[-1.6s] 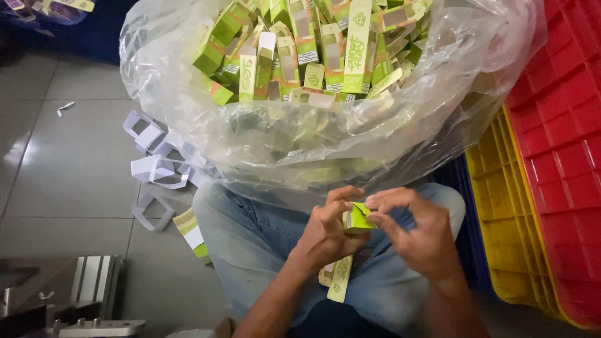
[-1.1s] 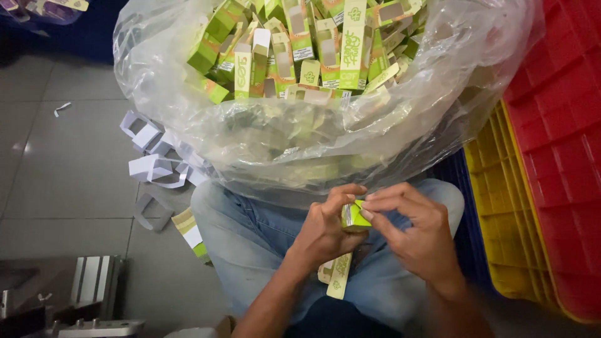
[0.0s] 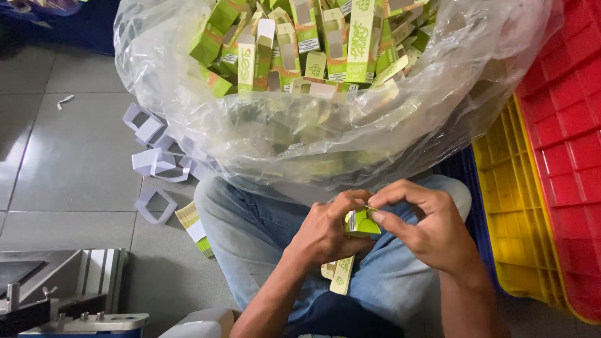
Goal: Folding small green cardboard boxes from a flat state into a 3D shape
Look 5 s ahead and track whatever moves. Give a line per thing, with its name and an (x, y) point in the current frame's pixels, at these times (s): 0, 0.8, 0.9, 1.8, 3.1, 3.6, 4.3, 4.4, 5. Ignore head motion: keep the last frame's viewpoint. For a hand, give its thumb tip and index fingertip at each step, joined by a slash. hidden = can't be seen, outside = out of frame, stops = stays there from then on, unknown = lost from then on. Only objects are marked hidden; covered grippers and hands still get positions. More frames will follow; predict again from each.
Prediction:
green cardboard box: hidden hidden hidden hidden (350, 206) (362, 219) stops
left hand: (371, 234)/(361, 208) (367, 241)/(362, 204) (369, 241)/(363, 203) (367, 236)/(346, 187) (360, 219)/(346, 190) (371, 227)/(359, 206) (377, 226)/(359, 212) stops
right hand: (374, 218)/(372, 212) (382, 228)/(374, 218) (381, 230)/(371, 217) (361, 239)/(355, 217) (361, 223)/(358, 207) (370, 220)/(386, 202) (370, 210)/(369, 207) stops

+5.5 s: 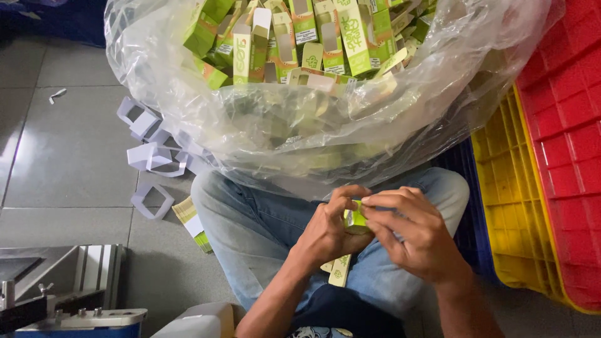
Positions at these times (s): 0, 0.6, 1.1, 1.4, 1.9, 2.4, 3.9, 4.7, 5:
green cardboard box: (356, 216) (494, 47) hidden hidden hidden hidden hidden hidden hidden
green cardboard box: hidden (341, 250) (341, 250) (345, 230) (361, 208) (359, 208) hidden hidden hidden
green cardboard box: hidden hidden hidden hidden hidden hidden (343, 252) (345, 207) (358, 212)
left hand: (372, 230)/(351, 205) (338, 245)/(322, 230) (332, 244)/(322, 235) (347, 237)/(334, 211) (366, 209)/(362, 189) (373, 222)/(355, 204) (340, 243)/(325, 230) (362, 218)/(337, 191) (368, 221)/(357, 198)
right hand: (372, 223)/(364, 212) (475, 135)/(515, 118) (367, 209)/(372, 189) (365, 213)/(362, 205) (361, 203)/(375, 189) (366, 210)/(375, 209) (397, 149)/(411, 114) (359, 211)/(352, 200) (364, 212)/(379, 186)

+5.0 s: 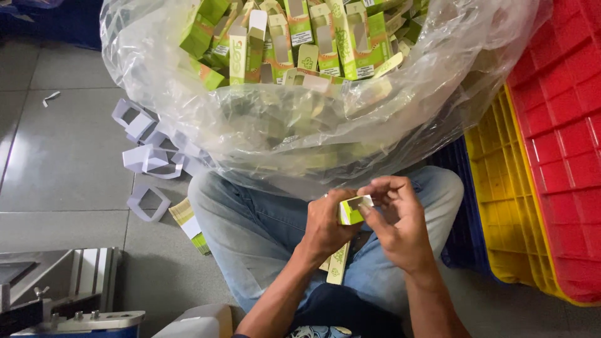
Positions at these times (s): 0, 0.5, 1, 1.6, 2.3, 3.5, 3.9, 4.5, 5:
green cardboard box: (354, 210) (358, 209) (356, 211) (356, 215) (355, 213) (313, 8) (262, 50) stops
green cardboard box: hidden hidden hidden hidden hidden (342, 252) (342, 218) (364, 206) (366, 208)
left hand: (364, 219)/(353, 196) (366, 222)/(353, 206) (365, 221)/(352, 203) (366, 226)/(349, 204) (362, 230)/(358, 192) (337, 243)/(324, 229) (350, 224)/(332, 196) (374, 208)/(367, 186) (378, 213)/(362, 202)
right hand: (360, 209)/(374, 183) (365, 214)/(369, 208) (362, 207)/(361, 198) (362, 202)/(353, 201) (362, 234)/(367, 196) (369, 174)/(370, 134) (351, 214)/(351, 200) (370, 202)/(388, 185) (377, 211)/(388, 203)

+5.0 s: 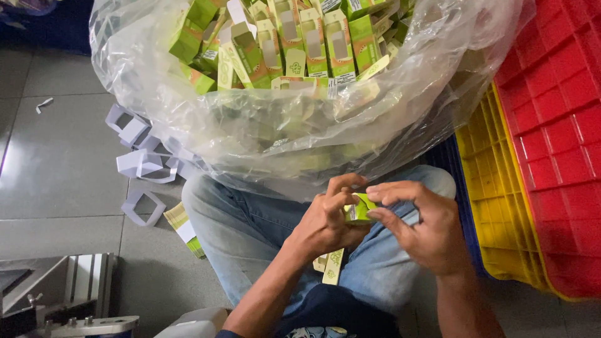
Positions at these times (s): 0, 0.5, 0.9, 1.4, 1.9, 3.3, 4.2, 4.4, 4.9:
green cardboard box: hidden hidden hidden (335, 251) (339, 219) (367, 212) (359, 209) (360, 208) (359, 199)
left hand: (370, 214)/(353, 203) (370, 216)/(357, 200) (371, 226)/(341, 187) (330, 242)/(317, 230) (345, 235)/(325, 200) (374, 215)/(355, 198) (368, 227)/(353, 195) (362, 227)/(357, 197) (356, 229)/(351, 197)
right hand: (368, 211)/(378, 204) (373, 206)/(367, 205) (369, 222)/(385, 188) (335, 143)/(338, 119) (354, 218)/(352, 204) (377, 214)/(378, 203) (367, 231)/(369, 196) (366, 230)/(366, 197) (373, 218)/(385, 202)

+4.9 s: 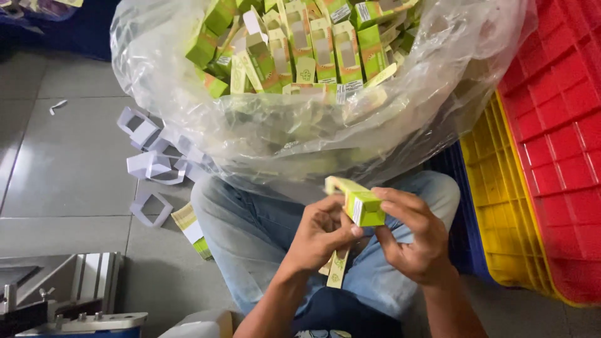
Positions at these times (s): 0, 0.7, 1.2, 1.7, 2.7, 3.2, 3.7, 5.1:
green cardboard box: (361, 204) (354, 202) (367, 1) hidden hidden hidden hidden hidden
green cardboard box: hidden hidden (340, 244) (338, 237) (344, 229) (358, 234) (356, 232) (353, 234)
left hand: (358, 233)/(354, 201) (348, 226)/(355, 201) (351, 253)/(327, 226) (341, 249)/(326, 219) (359, 238)/(341, 201) (363, 234)/(364, 217) (367, 243)/(357, 235) (364, 243)/(353, 227)
right hand: (375, 222)/(387, 206) (359, 214)/(374, 207) (379, 102)/(391, 78) (369, 207)/(375, 190) (357, 230)/(353, 223) (359, 238)/(371, 206) (360, 245)/(357, 236) (358, 244)/(353, 235)

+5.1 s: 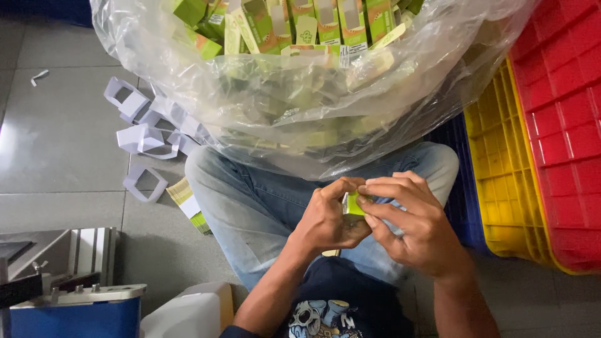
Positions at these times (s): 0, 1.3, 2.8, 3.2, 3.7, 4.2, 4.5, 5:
green cardboard box: hidden (340, 208) (357, 192) (362, 201) (360, 203) (358, 200) (356, 189) (469, 36)
left hand: (368, 215)/(356, 198) (341, 222)/(330, 196) (365, 203)/(356, 197) (368, 205)/(356, 195) (369, 208)/(357, 194) (363, 216)/(355, 190) (363, 209)/(333, 168) (341, 221)/(328, 201)
right hand: (363, 216)/(357, 207) (373, 178)/(379, 164) (362, 199)/(360, 192) (367, 202)/(378, 196) (367, 197)/(372, 195) (371, 214)/(364, 198) (372, 203)/(382, 180) (461, 102)/(487, 103)

